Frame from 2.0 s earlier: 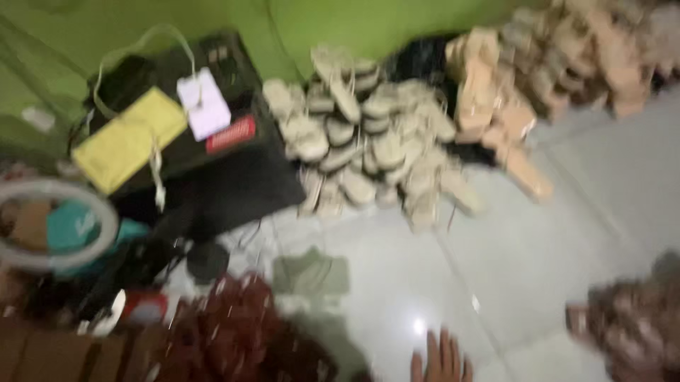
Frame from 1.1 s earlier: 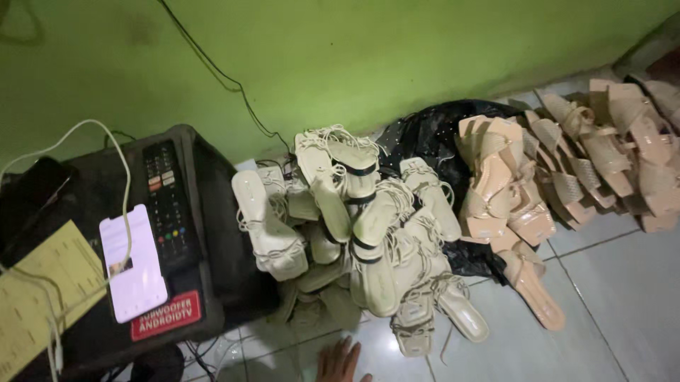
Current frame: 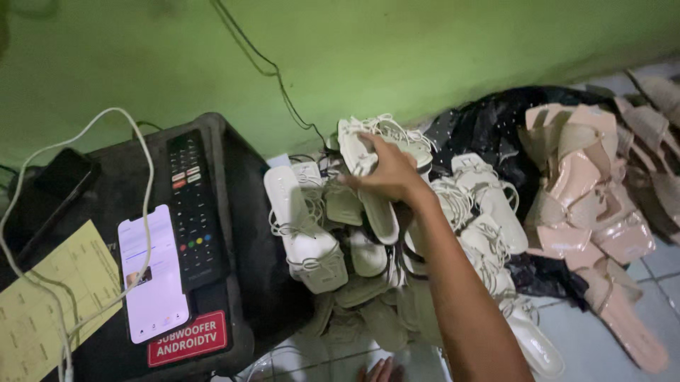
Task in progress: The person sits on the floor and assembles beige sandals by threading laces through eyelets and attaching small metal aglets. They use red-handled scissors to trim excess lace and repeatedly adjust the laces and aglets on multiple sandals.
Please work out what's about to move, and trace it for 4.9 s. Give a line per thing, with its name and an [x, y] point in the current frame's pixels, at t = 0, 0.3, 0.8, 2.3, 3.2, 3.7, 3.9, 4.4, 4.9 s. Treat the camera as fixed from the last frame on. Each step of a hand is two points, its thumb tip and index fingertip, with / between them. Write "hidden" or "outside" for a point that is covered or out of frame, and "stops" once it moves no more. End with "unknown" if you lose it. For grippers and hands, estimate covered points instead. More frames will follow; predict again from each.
stack of beige lace-up sandals: hidden hidden hidden [471, 352] outside outside outside outside outside
left hand: [414, 368]/[401, 338] [410, 355]/[397, 327] [400, 363]/[389, 334] outside stops
right hand: [343, 189]/[361, 137] [336, 190]/[354, 142] [336, 184]/[358, 149] outside/[500, 357] outside outside outside outside outside

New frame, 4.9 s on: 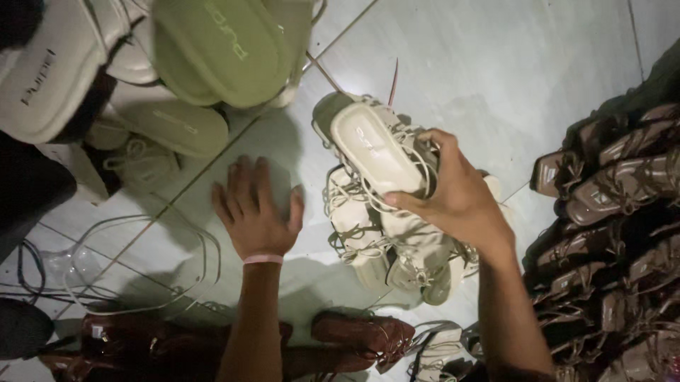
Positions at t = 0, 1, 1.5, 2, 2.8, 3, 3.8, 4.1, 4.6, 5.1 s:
stack of beige lace-up sandals: [391, 180] [450, 247] [415, 236] [445, 332] outside outside outside outside outside outside
beige lace-up sandal: [353, 223] [353, 223] [353, 223] [394, 307] outside outside outside outside outside outside
left hand: [295, 188]/[261, 161] [296, 190]/[261, 164] [300, 190]/[268, 163] [393, 294]/[370, 262] outside outside outside outside outside outside
right hand: [384, 197]/[420, 136] [475, 260]/[485, 243] [413, 258]/[445, 208] [427, 322]/[447, 262] outside outside outside outside outside outside

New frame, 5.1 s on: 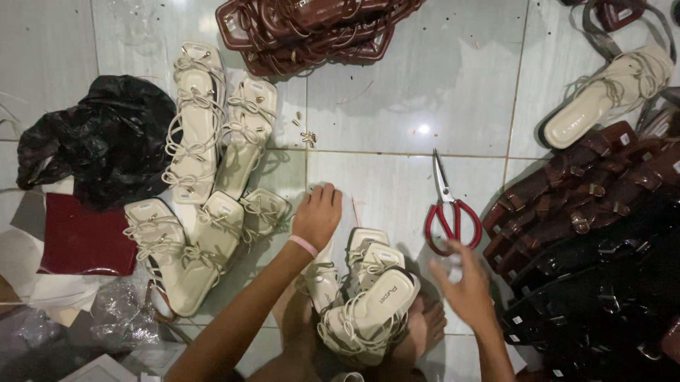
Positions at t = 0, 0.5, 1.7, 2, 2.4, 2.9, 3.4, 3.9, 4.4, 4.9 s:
red-handled scissors: [448, 208] [448, 208] [445, 206] [444, 205] [443, 237] [406, 250] [409, 249] [406, 247] [407, 245] [403, 230]
thin pink strip: [339, 200] [335, 191] [343, 223] [348, 204] [361, 211] [380, 214] [381, 213] [380, 216] [378, 215] [375, 201]
left hand: [332, 206]/[333, 197] [332, 198]/[328, 185] [354, 234]/[351, 227] [349, 206]/[351, 203] [355, 212]/[358, 212] [382, 218]/[383, 206] [376, 216]/[366, 220] [379, 218]/[366, 222] [376, 216]/[366, 219] [374, 204]/[374, 197]
right hand: [435, 264]/[447, 241] [349, 221]/[363, 208] [439, 230]/[462, 213] [437, 228]/[461, 215] [438, 244]/[436, 245] [406, 264]/[399, 262] [409, 257]/[400, 255] [405, 259]/[400, 254] [404, 257]/[404, 260] [397, 236]/[399, 251]

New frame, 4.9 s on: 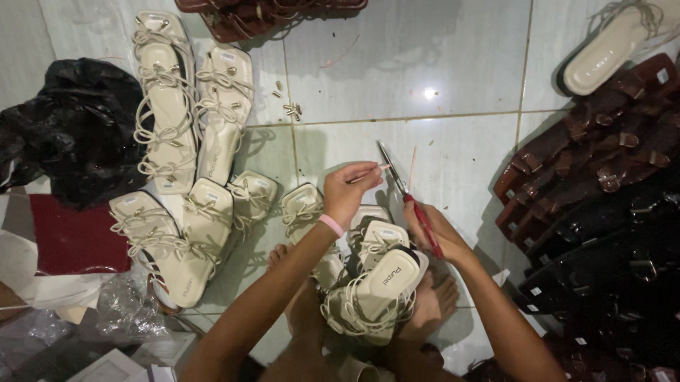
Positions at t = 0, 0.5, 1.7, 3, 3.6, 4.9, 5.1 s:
red-handled scissors: [409, 199] [428, 200] [406, 207] stops
thin pink strip: [377, 170] [362, 169] [371, 175] [367, 173] [353, 170] [371, 175] [368, 175]
left hand: [376, 174]/[376, 165] [362, 175]/[364, 168] [371, 176]/[376, 173] [369, 173]/[372, 171] [348, 173]/[352, 169] [367, 175]/[374, 177] [366, 175]/[373, 178]
right hand: [403, 206]/[406, 222] [442, 197]/[413, 219] [401, 221]/[405, 223] [391, 218]/[399, 216] [399, 220]/[400, 213] stops

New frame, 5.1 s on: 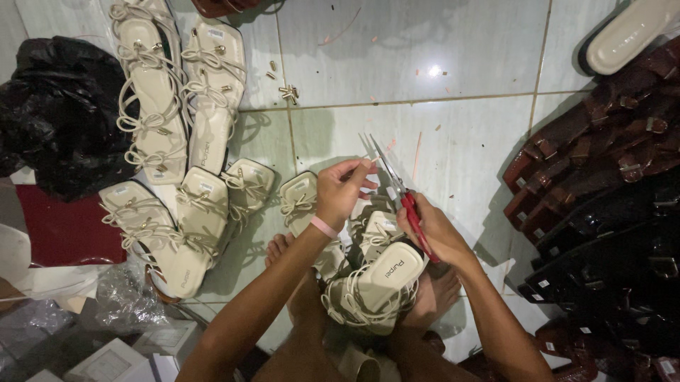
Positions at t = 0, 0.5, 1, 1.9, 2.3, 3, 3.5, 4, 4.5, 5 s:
red-handled scissors: [406, 197] [406, 198] [405, 197] [405, 200] [406, 199] [406, 202] [406, 202] [408, 202] [405, 201] [442, 191]
left hand: [367, 162]/[374, 165] [366, 163]/[374, 166] [363, 161]/[370, 163] [370, 162]/[377, 164] [371, 162]/[377, 164] [369, 163]/[374, 167] [371, 168]/[373, 165] [371, 166]/[375, 166] [366, 163]/[372, 163] [317, 144]/[315, 139]
right hand: [400, 214]/[403, 206] [402, 210]/[402, 205] [400, 209]/[401, 205] [398, 215]/[405, 213] [396, 212]/[403, 208] [401, 219]/[408, 218] [401, 216]/[406, 219] [397, 215]/[406, 212] [397, 211]/[402, 208] [428, 202]/[442, 193]

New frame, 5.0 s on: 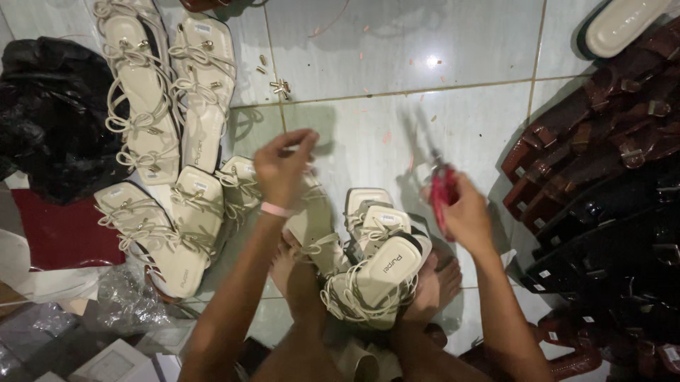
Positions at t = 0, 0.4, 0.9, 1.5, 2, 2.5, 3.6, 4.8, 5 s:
red-handled scissors: [440, 180] [479, 128] [480, 119] stops
stack of beige lace-up sandals: [378, 274] [378, 274] [378, 274] [390, 270] [484, 267] [462, 224] stops
beige lace-up sandal: [317, 228] [317, 228] [317, 228] [276, 193] [260, 204] [272, 196] [256, 163] [251, 171] [257, 172]
left hand: [312, 138]/[310, 132] [274, 151]/[267, 135] [309, 260]/[293, 241] [322, 222]/[309, 208] [324, 222]/[300, 198] [328, 215]/[316, 192] [335, 194]/[328, 183] [335, 199]/[330, 183] [332, 201]/[329, 188]
right hand: [426, 192]/[440, 182] [462, 149]/[478, 143] [419, 261]/[425, 223] [422, 263]/[428, 233] [545, 264]/[546, 235] [503, 196]/[521, 164] [373, 106]/[375, 96] [378, 126]/[381, 121] [349, 183]/[352, 177]

